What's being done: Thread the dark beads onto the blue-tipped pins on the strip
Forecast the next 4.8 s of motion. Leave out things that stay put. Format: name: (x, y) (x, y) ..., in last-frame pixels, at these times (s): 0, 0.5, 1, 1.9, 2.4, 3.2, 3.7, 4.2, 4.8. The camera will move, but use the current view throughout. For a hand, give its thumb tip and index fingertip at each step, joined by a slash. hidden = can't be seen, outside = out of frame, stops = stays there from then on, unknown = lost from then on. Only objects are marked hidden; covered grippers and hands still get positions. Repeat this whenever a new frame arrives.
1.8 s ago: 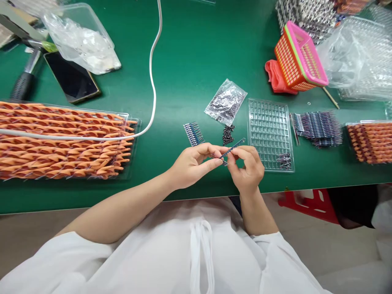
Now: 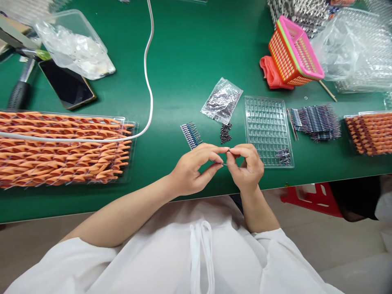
thin blue strip of pins: (225, 157) (224, 157) (225, 157) (225, 157) (229, 148) (222, 137) (222, 137) stops
left hand: (220, 166)/(224, 165) (220, 166)/(222, 166) (219, 167)/(224, 167) (219, 166)/(223, 166) (219, 160)/(219, 157) (221, 155)/(215, 151) stops

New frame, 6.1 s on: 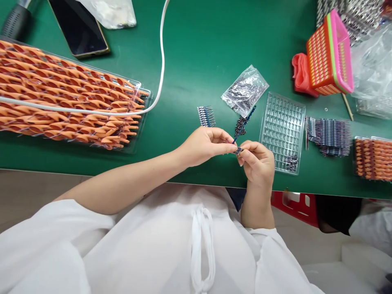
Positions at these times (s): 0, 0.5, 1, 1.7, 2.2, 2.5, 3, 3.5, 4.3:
thin blue strip of pins: (244, 126) (245, 127) (243, 126) (243, 128) (244, 132) (243, 134) (243, 135) stops
left hand: (240, 149)/(233, 146) (237, 151)/(230, 148) (238, 149)/(231, 147) (236, 151)/(230, 148) (235, 155)/(230, 154) (234, 156)/(229, 155) (232, 157)/(228, 156) stops
right hand: (242, 151)/(242, 150) (240, 152)/(240, 151) (241, 150)/(241, 150) (240, 151)/(241, 150) (238, 157)/(239, 155) (237, 159)/(238, 156) (236, 159)/(237, 156) stops

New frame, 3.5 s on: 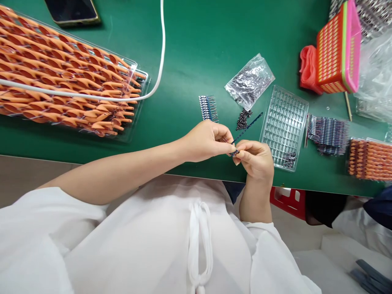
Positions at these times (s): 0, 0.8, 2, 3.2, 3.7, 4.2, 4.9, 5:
thin blue strip of pins: (246, 130) (247, 131) (253, 127) (245, 110) (239, 106) (240, 106) (249, 125) (250, 128)
left hand: (234, 151)/(230, 151) (233, 150)/(230, 151) (239, 143)/(233, 143) (240, 134)/(232, 129) (238, 129)/(230, 127) (238, 129)/(230, 128) (244, 146)/(236, 143) (242, 147)/(236, 145)
right hand: (237, 153)/(238, 151) (236, 153)/(236, 151) (243, 146)/(241, 143) (296, 155)/(293, 148) (248, 139)/(241, 131) (246, 141)/(241, 140) (251, 139)/(249, 139) (250, 138)/(248, 137)

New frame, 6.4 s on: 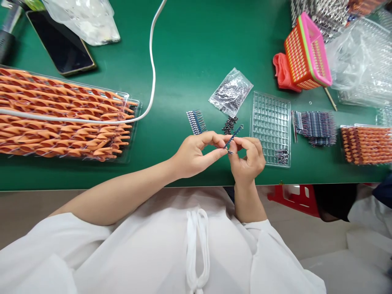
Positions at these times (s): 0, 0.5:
thin blue strip of pins: (233, 136) (222, 120)
left hand: (228, 152)/(223, 151) (226, 144)/(218, 141)

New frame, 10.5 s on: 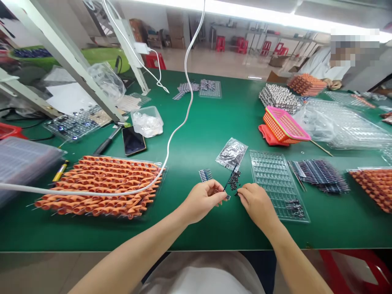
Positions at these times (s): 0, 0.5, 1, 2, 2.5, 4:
thin blue strip of pins: (230, 180) (223, 174) (223, 176) (221, 177) (227, 191) (231, 197)
left hand: (227, 194)/(222, 194) (224, 187)/(219, 190) (225, 188)/(220, 191) (226, 191)/(221, 193) (228, 198)/(226, 199) (229, 203)/(230, 204)

